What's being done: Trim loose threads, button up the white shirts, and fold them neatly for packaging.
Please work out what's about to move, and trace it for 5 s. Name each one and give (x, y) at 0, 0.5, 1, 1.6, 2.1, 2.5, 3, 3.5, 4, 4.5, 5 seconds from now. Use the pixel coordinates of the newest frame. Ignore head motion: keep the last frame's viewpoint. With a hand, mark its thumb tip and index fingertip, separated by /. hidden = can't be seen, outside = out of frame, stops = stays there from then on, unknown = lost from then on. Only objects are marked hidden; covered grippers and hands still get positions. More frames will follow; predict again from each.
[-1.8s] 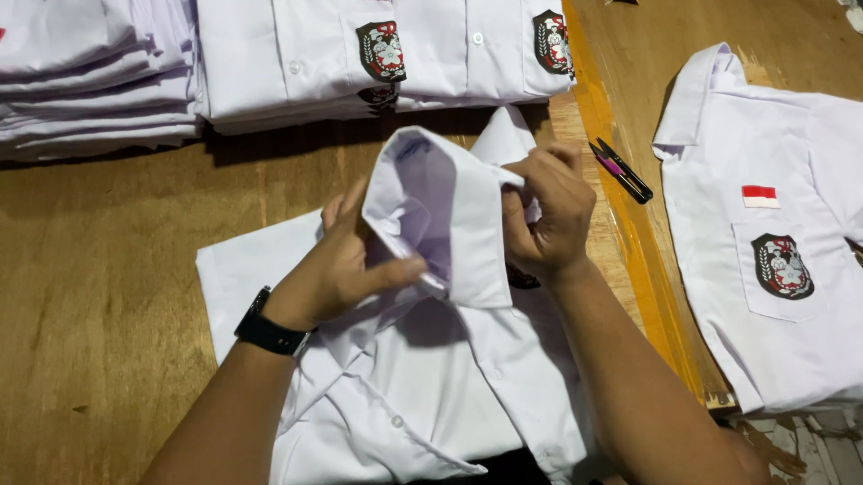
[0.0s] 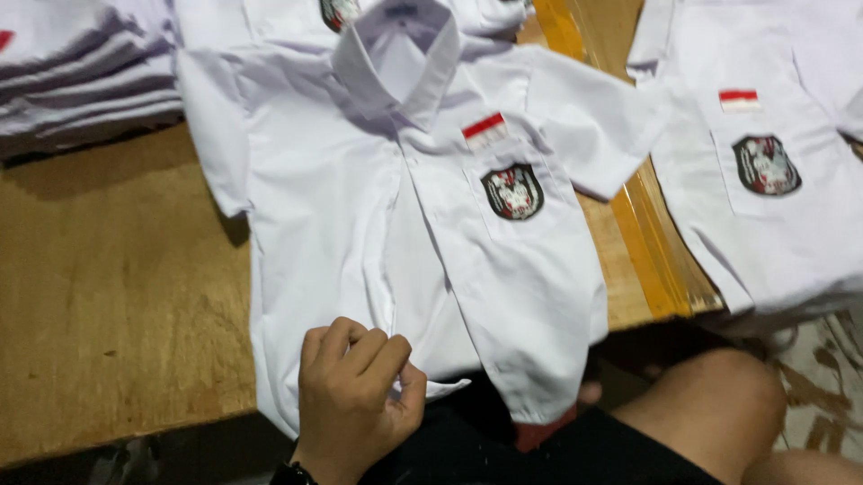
white short-sleeved uniform shirt: (418, 222) (408, 230) (407, 239) (415, 248) (420, 251) (425, 249) stops
left hand: (398, 356)/(388, 377) (397, 320)/(387, 292) (385, 174)/(381, 167) (399, 182)/(397, 175) (396, 190)/(400, 181) (399, 185)/(400, 182) (395, 180)/(397, 181) (397, 180)/(401, 177) (396, 177)/(401, 176) (394, 172)/(392, 162) (395, 177)/(386, 170)

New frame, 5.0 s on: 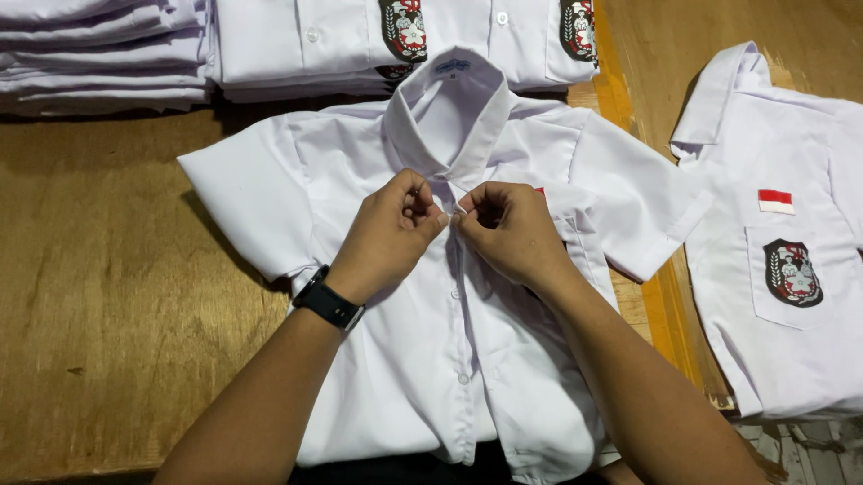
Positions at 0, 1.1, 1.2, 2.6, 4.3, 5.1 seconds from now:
left hand: (439, 217)/(431, 209) (458, 193)/(452, 199) (458, 196)/(450, 204) (454, 207)/(427, 195) (467, 225)/(462, 205) (465, 234)/(437, 247)
right hand: (460, 217)/(460, 219) (450, 225)/(455, 222) (455, 230)/(454, 225) (452, 244)/(450, 240) unknown

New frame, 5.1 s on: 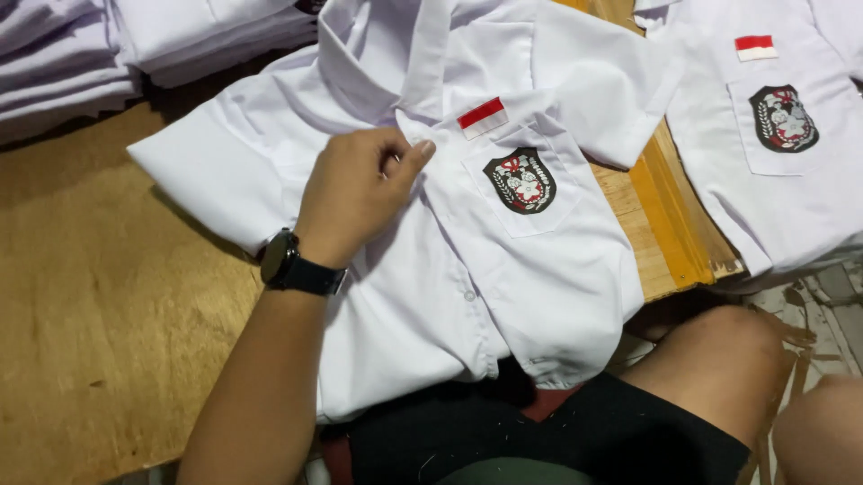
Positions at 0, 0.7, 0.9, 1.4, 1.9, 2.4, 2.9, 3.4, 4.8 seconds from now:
left hand: (436, 149)/(413, 172) (436, 232)/(436, 220) (443, 229)/(442, 221) (448, 227)/(445, 229) (445, 225)/(442, 204) (447, 225)/(429, 194) (454, 227)/(460, 215) (452, 217)/(447, 216) (449, 256)/(430, 259)

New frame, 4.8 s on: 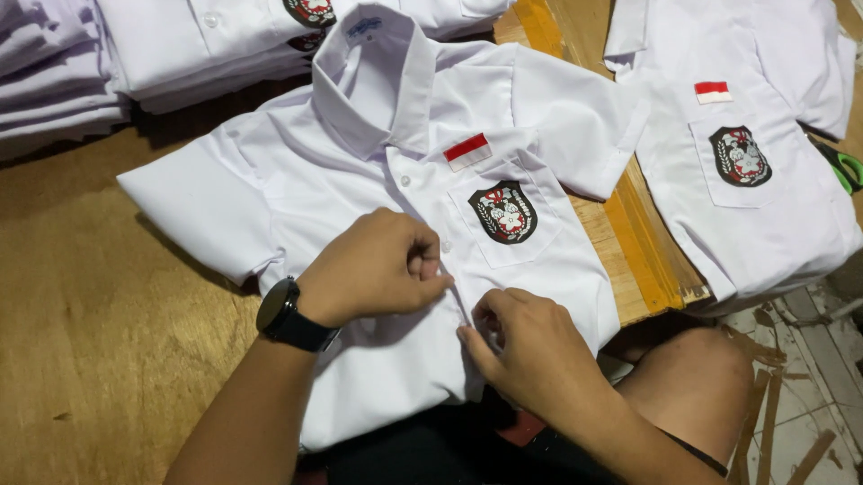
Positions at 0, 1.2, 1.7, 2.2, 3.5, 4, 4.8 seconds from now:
left hand: (441, 282)/(423, 286) (468, 316)/(461, 279) (473, 313)/(482, 312) (465, 308)/(469, 313) (483, 308)/(481, 273) (483, 314)/(486, 277) (482, 313)/(484, 306)
right hand: (463, 334)/(484, 326) (488, 318)/(486, 324) (480, 322)/(480, 319) (481, 331)/(481, 317) (493, 311)/(493, 308) (493, 304)/(493, 311) (479, 319)/(486, 312)

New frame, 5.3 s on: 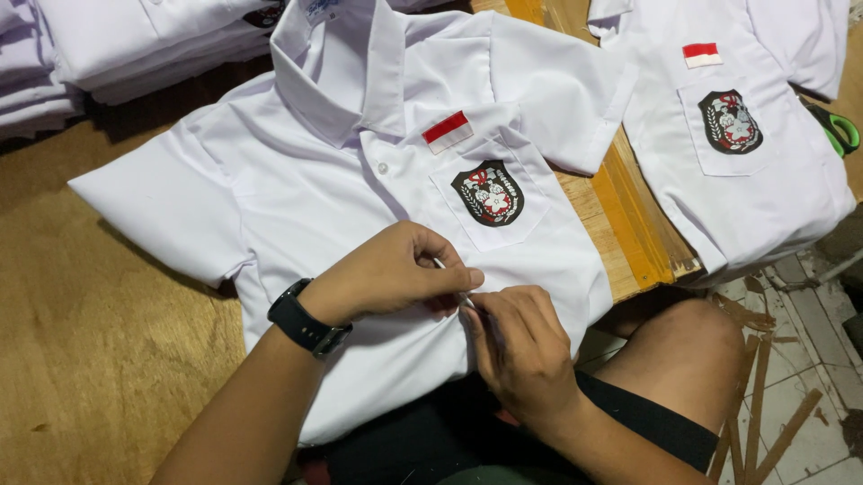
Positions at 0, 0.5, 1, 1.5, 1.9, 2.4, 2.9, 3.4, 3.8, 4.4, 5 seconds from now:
white short-sleeved uniform shirt: (422, 233) (423, 229) (423, 230) (426, 230) (426, 232) (434, 232) (442, 230) stops
left hand: (481, 278)/(461, 295) (473, 279)/(454, 272) (474, 278)/(425, 250) (467, 288)/(435, 263) (466, 282)/(435, 260) (478, 306)/(485, 240) (478, 298)/(436, 260) (481, 306)/(439, 273) (482, 306)/(441, 274) stops
right hand: (467, 307)/(473, 298) (478, 301)/(476, 291) (483, 296)/(486, 294) (482, 300)/(472, 305) (478, 298)/(482, 290) (480, 295)/(488, 291) (496, 286)/(491, 285) (484, 302)/(495, 303) (490, 303)/(493, 303) stops

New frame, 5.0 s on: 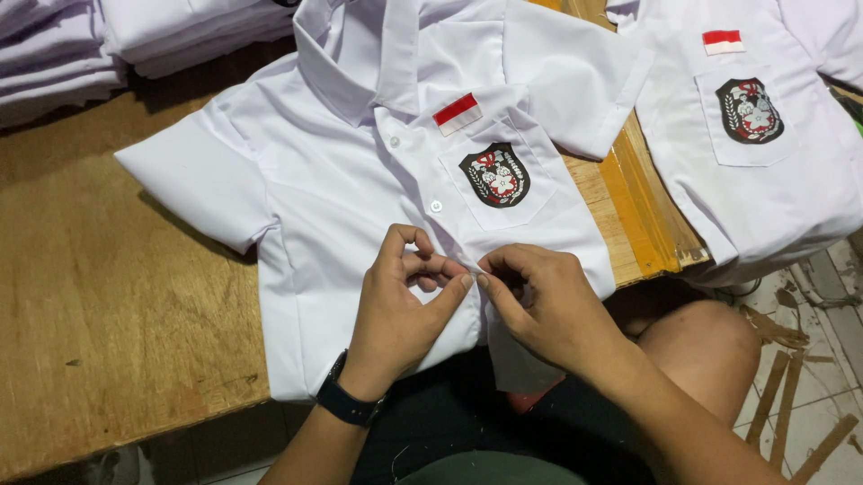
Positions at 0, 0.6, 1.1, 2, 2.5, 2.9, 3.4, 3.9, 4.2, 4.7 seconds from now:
left hand: (468, 279)/(433, 253) (464, 275)/(471, 229) (458, 274)/(467, 262) (456, 276)/(460, 258) (458, 278)/(464, 264) (458, 282)/(462, 272) (471, 282)/(472, 263) (460, 272)/(438, 238) (463, 275)/(444, 241) (456, 283)/(420, 255)

